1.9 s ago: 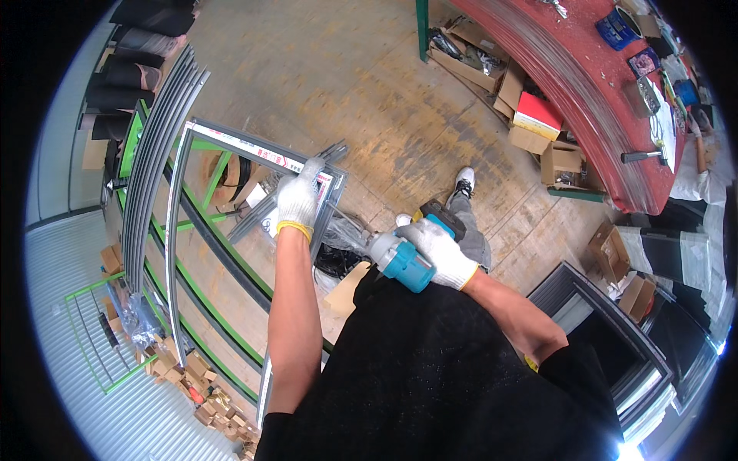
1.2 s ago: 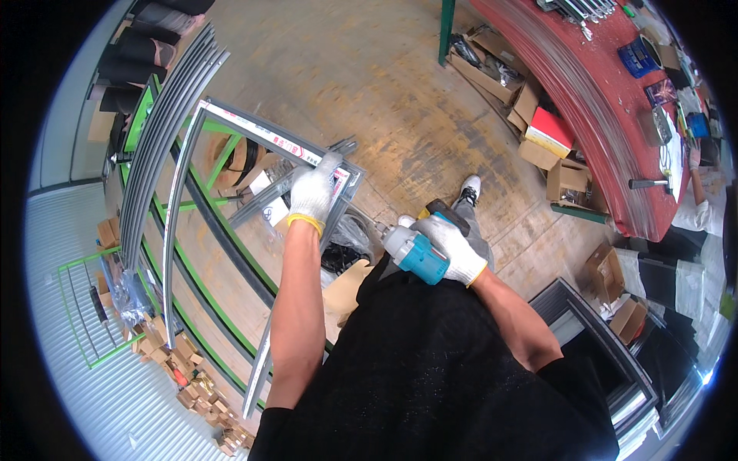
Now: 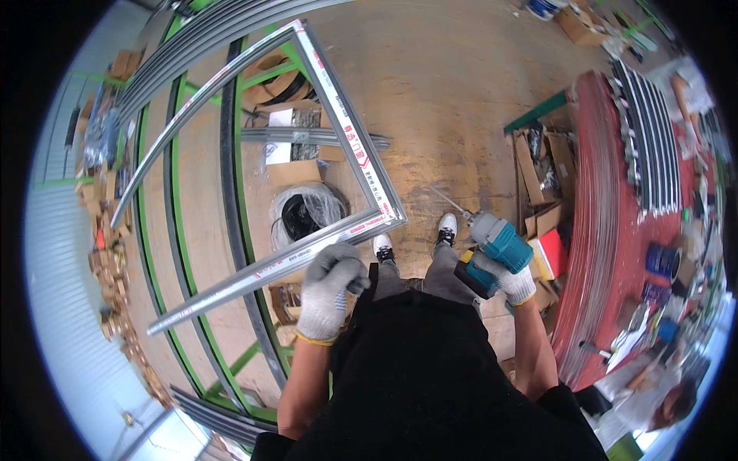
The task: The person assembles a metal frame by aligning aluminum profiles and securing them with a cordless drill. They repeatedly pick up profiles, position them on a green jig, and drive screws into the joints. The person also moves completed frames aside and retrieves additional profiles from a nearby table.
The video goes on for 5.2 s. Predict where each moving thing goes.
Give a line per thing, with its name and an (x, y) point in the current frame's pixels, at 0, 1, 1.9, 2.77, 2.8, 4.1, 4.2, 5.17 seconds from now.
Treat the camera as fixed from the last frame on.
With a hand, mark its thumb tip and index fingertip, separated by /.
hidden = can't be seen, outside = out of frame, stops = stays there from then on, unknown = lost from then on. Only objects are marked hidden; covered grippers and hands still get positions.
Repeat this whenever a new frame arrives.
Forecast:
teal cordless drill: (494, 249) (482, 191) (309, 193) (339, 203) (340, 202) (414, 240) (414, 237) (402, 218)
U-shaped aluminum frame: (349, 121) (344, 116) (287, 127) (291, 138) (290, 137) (293, 144) (295, 145) (291, 151)
left hand: (350, 262)/(353, 258) (376, 219)/(373, 219) (332, 248)/(330, 246) (333, 244)/(330, 241) (330, 243)/(328, 241) (313, 263)/(314, 259) stops
right hand: (477, 260)/(480, 242) (473, 212)/(466, 194) (326, 218)/(301, 163) (336, 198)/(312, 190) (337, 198)/(315, 189) (411, 265)/(402, 244) (411, 265)/(400, 242) (396, 231)/(380, 214)

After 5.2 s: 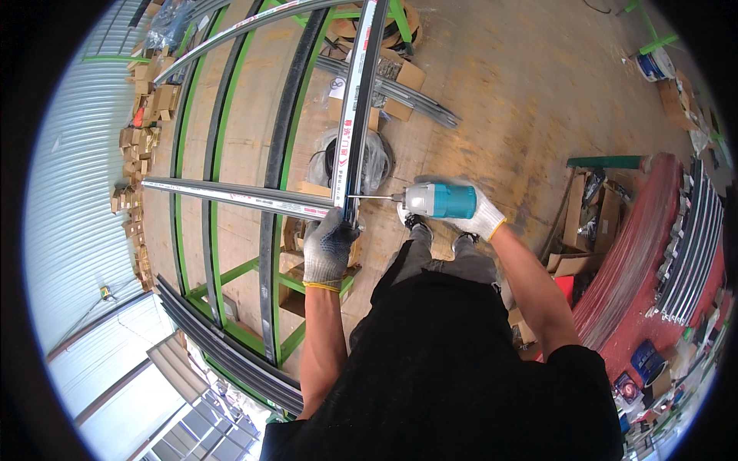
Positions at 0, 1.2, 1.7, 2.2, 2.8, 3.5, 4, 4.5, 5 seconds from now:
teal cordless drill: (441, 202) (385, 181) (437, 188) (349, 148) (310, 172) (321, 167) (640, 293) (648, 353) (648, 355)
U-shaped aluminum frame: (359, 95) (371, 92) (341, 99) (353, 72) (354, 58) (341, 72) (308, 77) (301, 41) (326, 96)
left hand: (334, 210)/(337, 205) (347, 215)/(348, 215) (323, 208)/(334, 207) (331, 186)/(335, 184) (332, 182)/(333, 170) (319, 187)/(332, 172) (314, 189)/(304, 180) (285, 172)/(272, 163) (283, 187)/(293, 189)
right hand: (430, 212)/(421, 189) (394, 198)/(408, 193) (436, 208)/(439, 209) (380, 162)/(389, 108) (291, 181)/(291, 172) (321, 176)/(311, 152) (613, 262)/(621, 263) (644, 330)/(651, 337) (593, 270)/(598, 268)

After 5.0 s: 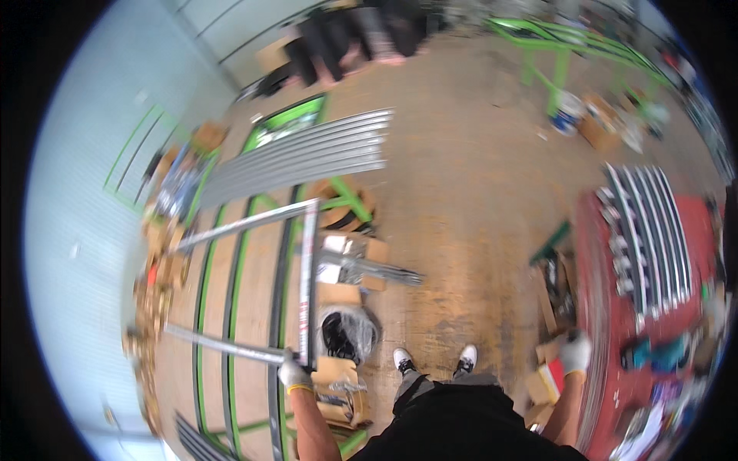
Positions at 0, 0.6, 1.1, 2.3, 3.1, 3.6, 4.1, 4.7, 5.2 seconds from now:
U-shaped aluminum frame: (309, 279) (393, 394) (220, 428) (169, 280) (288, 222) (300, 218) (305, 221) (177, 286) (177, 286)
short aluminum profile with corner connectors: (630, 242) (630, 242) (630, 242) (630, 242) (630, 235) (627, 239) (582, 230) (410, 327) (386, 314)
left hand: (285, 351)/(294, 353) (311, 435)/(309, 442) (131, 388)/(119, 377) (421, 372)/(433, 348) (364, 339)/(361, 337) (396, 348)/(387, 346) (353, 340)/(348, 337) (304, 398)/(320, 387) (337, 448)/(338, 455)
right hand: (563, 336)/(569, 332) (330, 296)/(344, 281) (288, 329)/(298, 318) (429, 389)/(433, 377) (627, 248)/(633, 246) (620, 244)/(629, 244) (581, 242)/(582, 227) (442, 319)/(421, 307) (402, 319)/(390, 320)

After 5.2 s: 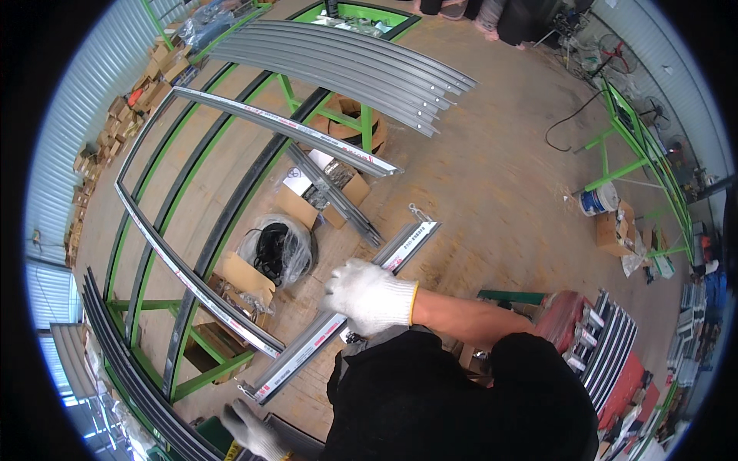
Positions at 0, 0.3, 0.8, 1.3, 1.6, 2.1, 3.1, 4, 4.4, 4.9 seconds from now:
U-shaped aluminum frame: (141, 133) (141, 133) (141, 133) (188, 92) (182, 96) (147, 145) (147, 145) (147, 145) (147, 145) (113, 250)
short aluminum profile with corner connectors: (346, 309) (367, 269) (338, 286) (322, 292) (324, 295) (333, 289) (365, 267) (328, 294) (292, 315) (309, 303)
left hand: (235, 399)/(232, 400) (336, 369)/(292, 341) (335, 353)/(311, 343) (326, 360)/(301, 354) (330, 364)/(304, 356) (366, 342)/(337, 332) (294, 391)/(285, 393) (308, 380)/(326, 371) (322, 364)/(338, 353) (278, 310)/(287, 310)
right hand: (356, 315)/(343, 307) (355, 323)/(345, 316) (400, 191)/(400, 185) (398, 183)/(395, 182) (398, 183)/(394, 179) (391, 238)/(380, 238) (388, 231)/(382, 235) (392, 212)/(385, 217) (343, 323)/(341, 320) (341, 323)/(340, 321)

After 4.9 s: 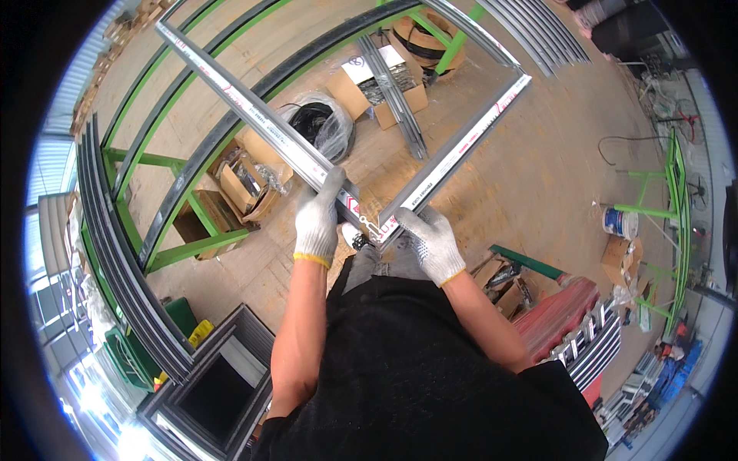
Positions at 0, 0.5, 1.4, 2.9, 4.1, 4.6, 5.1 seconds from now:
U-shaped aluminum frame: (176, 6) outside outside outside outside outside (225, 123)
short aluminum profile with corner connectors: (459, 152) (454, 149) (446, 144) (450, 141) (445, 147) (432, 155) (425, 168)
left hand: (332, 174)/(337, 180) (334, 175)/(334, 178) (327, 189)/(327, 192) (437, 36)/(438, 39) (440, 40)/(437, 41) (388, 49)/(389, 56) (206, 167)/(210, 169)
right hand: (403, 211)/(396, 210) (394, 204)/(387, 210) (373, 205)/(367, 210) (478, 114)/(494, 109) (466, 117)/(481, 121) (494, 116)/(489, 117) (361, 237)/(355, 253)

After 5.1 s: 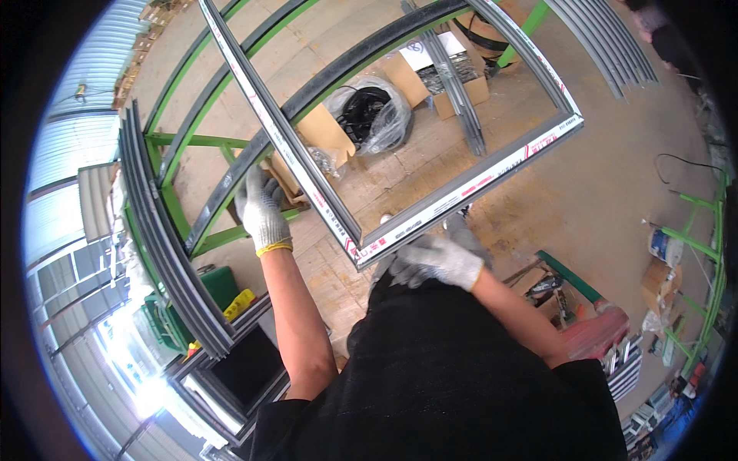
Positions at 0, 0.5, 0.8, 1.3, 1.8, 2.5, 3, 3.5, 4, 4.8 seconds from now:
U-shaped aluminum frame: (271, 121) (280, 109) (277, 115) outside outside outside (476, 2) (530, 48) (574, 135) (583, 151)
short aluminum profile with corner connectors: (479, 184) (485, 177) (479, 180) (489, 181) (499, 186) (492, 192) (478, 160) (470, 137) (487, 190) (503, 196)
left hand: (253, 167)/(257, 167) (338, 161)/(350, 153) (339, 165)/(347, 158) (353, 175)/(357, 173) (374, 202)/(371, 197) (363, 191)/(370, 192) (378, 211)/(390, 199) (382, 200)/(389, 193) (416, 262)/(419, 266) (459, 272)/(458, 275)
right hand: (406, 249)/(399, 261) (392, 229)/(372, 244) (384, 230)/(374, 252) (443, 228)/(442, 223) (544, 172)/(552, 181) (539, 199)/(544, 202) (480, 326)/(484, 322) (458, 431)/(456, 429) (457, 420)/(454, 420) (454, 438)/(457, 436)

